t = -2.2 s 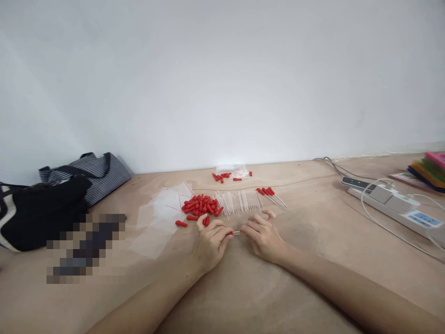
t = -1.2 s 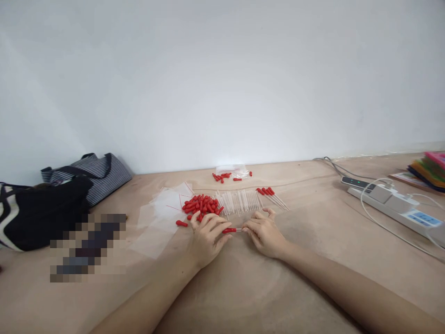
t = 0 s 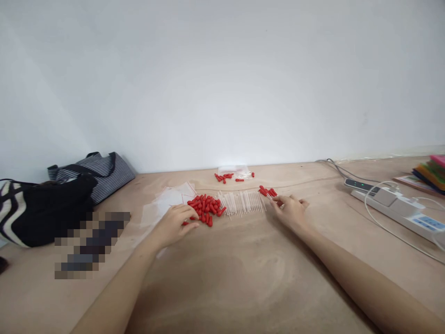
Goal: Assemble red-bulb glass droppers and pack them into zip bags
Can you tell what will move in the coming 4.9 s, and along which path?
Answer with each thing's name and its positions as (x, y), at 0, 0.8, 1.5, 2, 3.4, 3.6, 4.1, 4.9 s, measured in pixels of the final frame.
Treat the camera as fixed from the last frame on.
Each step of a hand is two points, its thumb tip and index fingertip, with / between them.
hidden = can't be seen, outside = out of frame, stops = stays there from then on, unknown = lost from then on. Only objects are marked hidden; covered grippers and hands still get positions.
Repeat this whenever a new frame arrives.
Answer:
red rubber bulb: (186, 224) (198, 223) (234, 237) (236, 237) (231, 232) stops
glass dropper tube: hidden hidden (260, 208) (249, 234) (242, 234) stops
left hand: (200, 224)/(200, 223) (202, 225)/(204, 229) (236, 238)/(240, 238) (237, 238)/(242, 235) (233, 233)/(235, 236) (235, 234)/(236, 238) (235, 235)/(235, 239) (231, 233)/(234, 238)
right hand: (272, 203)/(271, 204) (266, 200)/(267, 207) (263, 209)/(263, 211) (256, 235)/(254, 232) (252, 234)/(243, 236) (255, 233)/(244, 236) (245, 233)/(241, 237) (248, 232)/(247, 236)

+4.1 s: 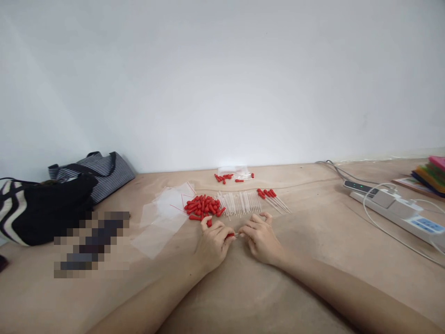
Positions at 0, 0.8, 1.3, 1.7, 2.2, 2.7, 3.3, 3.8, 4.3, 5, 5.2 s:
red rubber bulb: (230, 236) (229, 235) (231, 222) (261, 195) stops
glass dropper tube: (238, 235) (240, 233) (247, 224) (270, 202) (270, 203) hidden hidden hidden hidden hidden hidden
red rubber bulb: hidden hidden hidden hidden hidden (220, 212) (226, 216) (230, 234) (229, 227) stops
glass dropper tube: hidden hidden hidden hidden hidden hidden (258, 204) (245, 229) (245, 226) (240, 230) (240, 230)
left hand: (233, 235)/(234, 239) (230, 233)/(232, 238) (229, 234)/(227, 215) (224, 233)/(226, 229) (222, 232)/(224, 230) (220, 217)/(219, 213) (223, 218)/(224, 219) (229, 237)/(233, 228) (230, 229)/(232, 230) (228, 229)/(231, 232) (229, 229)/(231, 233)
right hand: (244, 233)/(240, 237) (247, 232)/(246, 236) (253, 223)/(253, 228) (276, 201)/(276, 208) (271, 201)/(280, 209) (258, 200)/(262, 205) (257, 200)/(259, 207) (252, 230)/(254, 232) (251, 226)/(251, 229) (247, 230)/(243, 233) (247, 231)/(243, 234)

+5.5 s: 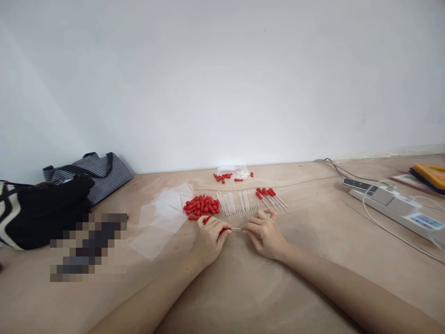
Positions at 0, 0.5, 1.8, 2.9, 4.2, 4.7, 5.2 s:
red rubber bulb: (227, 229) (228, 232) (228, 229) (227, 231) (234, 212) (260, 194) (259, 194)
glass dropper tube: (238, 229) (239, 231) (238, 229) (238, 230) (248, 216) (268, 202) hidden
left hand: (230, 229)/(230, 233) (231, 232)/(232, 236) (230, 228)/(232, 232) (236, 238)/(235, 224) (230, 233)/(225, 212) (221, 228)/(222, 219) (214, 214)/(212, 209)
right hand: (246, 231)/(242, 234) (251, 228)/(245, 233) (244, 228)/(245, 235) (242, 229)/(243, 237) (255, 218)/(253, 221) (271, 202)/(271, 207) (260, 199)/(262, 203)

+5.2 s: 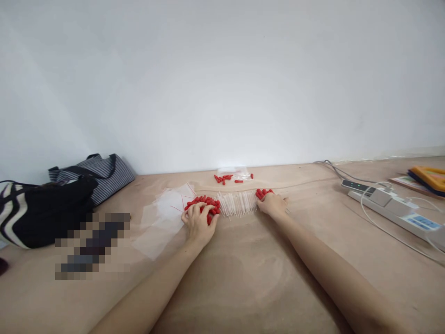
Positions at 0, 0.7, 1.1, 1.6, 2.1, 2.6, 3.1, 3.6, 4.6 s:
red rubber bulb: hidden (208, 217) (208, 222) (220, 230) (231, 244) (226, 232) (227, 234) (230, 236) (231, 236)
glass dropper tube: hidden (256, 206) (248, 218) (246, 230) (245, 232) (240, 231) (238, 234) (240, 235) (241, 236)
left hand: (215, 215)/(213, 209) (214, 213)/(211, 216) (212, 227)/(210, 223) (222, 230)/(224, 232) (233, 245)/(238, 242) (228, 233)/(229, 234) (228, 234)/(230, 238) (235, 235)/(235, 239) (234, 236)/(235, 240)
right hand: (260, 200)/(262, 204) (262, 201)/(261, 203) (258, 221)/(258, 222) (255, 230)/(255, 231) (250, 230)/(249, 232) (250, 231)/(248, 236) (246, 236)/(239, 236) (244, 234)/(243, 241) (245, 235)/(245, 240)

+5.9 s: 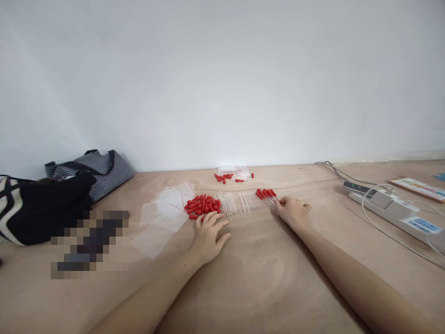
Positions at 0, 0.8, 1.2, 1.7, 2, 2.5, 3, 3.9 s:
red rubber bulb: hidden hidden (217, 200) (229, 224) (227, 237) (229, 236) (229, 232) (226, 229)
glass dropper tube: hidden hidden hidden (257, 205) (252, 206) (245, 230) (243, 225) (239, 229)
left hand: (227, 234)/(230, 225) (215, 210)/(213, 205) (221, 199)/(220, 201) (228, 224)/(231, 221) (223, 240)/(229, 230) (228, 238)/(233, 235) (230, 233)/(232, 234) (227, 232)/(229, 231)
right hand: (276, 201)/(279, 207) (262, 205)/(265, 209) (258, 201)/(260, 207) (257, 200)/(260, 205) (255, 204)/(258, 210) (255, 234)/(254, 231) (249, 226)/(248, 229) (249, 231)/(244, 233)

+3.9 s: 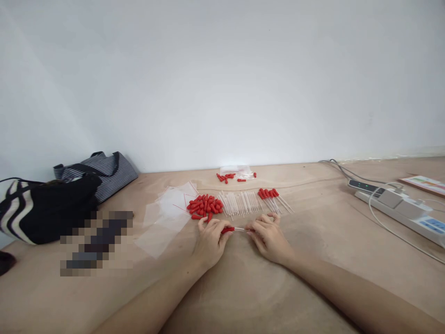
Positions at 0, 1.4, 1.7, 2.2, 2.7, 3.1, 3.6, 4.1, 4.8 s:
red rubber bulb: (229, 229) (231, 239) (228, 237) (241, 207) (260, 193) (255, 192) stops
glass dropper tube: (241, 229) (239, 237) (240, 236) (254, 215) (266, 200) (260, 200) hidden hidden hidden
glass dropper tube: hidden hidden hidden hidden hidden hidden hidden (257, 202) (248, 230)
left hand: (229, 232)/(231, 231) (236, 238)/(238, 242) (237, 239)/(235, 236) (230, 235)/(230, 218) (226, 235)/(229, 224) (227, 235)/(229, 230) (227, 235)/(229, 233) (216, 224)/(216, 222) (212, 221)/(209, 221)
right hand: (251, 231)/(247, 233) (245, 236)/(242, 241) (245, 233)/(243, 238) (260, 217)/(258, 221) (263, 200)/(264, 201) (261, 199)/(261, 202) (262, 201)/(262, 204) (257, 198)/(260, 202) (260, 235)/(263, 237)

